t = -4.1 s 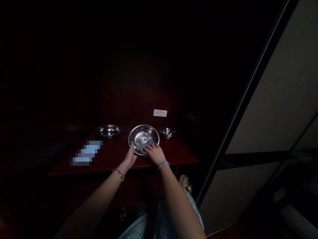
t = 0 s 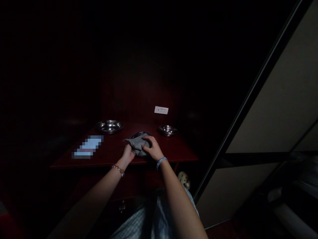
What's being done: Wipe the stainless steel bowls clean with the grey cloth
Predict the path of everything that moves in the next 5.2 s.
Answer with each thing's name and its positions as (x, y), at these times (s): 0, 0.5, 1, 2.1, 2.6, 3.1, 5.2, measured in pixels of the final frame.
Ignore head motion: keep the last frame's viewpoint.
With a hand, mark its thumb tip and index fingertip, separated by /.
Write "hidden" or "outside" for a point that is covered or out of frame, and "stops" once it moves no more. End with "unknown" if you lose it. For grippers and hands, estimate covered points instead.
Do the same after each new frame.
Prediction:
grey cloth: (139, 145) (140, 145) (140, 147) (143, 148) (144, 149) (144, 150) (143, 144)
right hand: (142, 146)/(142, 138) (145, 150)/(143, 141) (146, 139)/(144, 148) (145, 144)/(149, 138) (148, 143)/(149, 138) (149, 145)/(149, 143) (139, 149)/(138, 138)

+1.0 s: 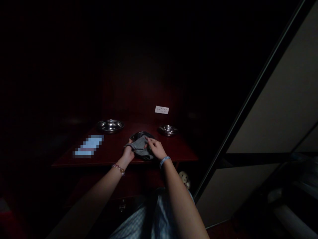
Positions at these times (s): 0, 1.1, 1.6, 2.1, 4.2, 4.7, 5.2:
grey cloth: (141, 146) (144, 148) (144, 148) (145, 149) (144, 144) (140, 144) (146, 137)
right hand: (146, 139)/(144, 147) (145, 143)/(150, 138) (148, 142)/(149, 137) (149, 145)/(149, 142) (139, 148)/(139, 138) (135, 147)/(131, 140) (143, 136)/(142, 131)

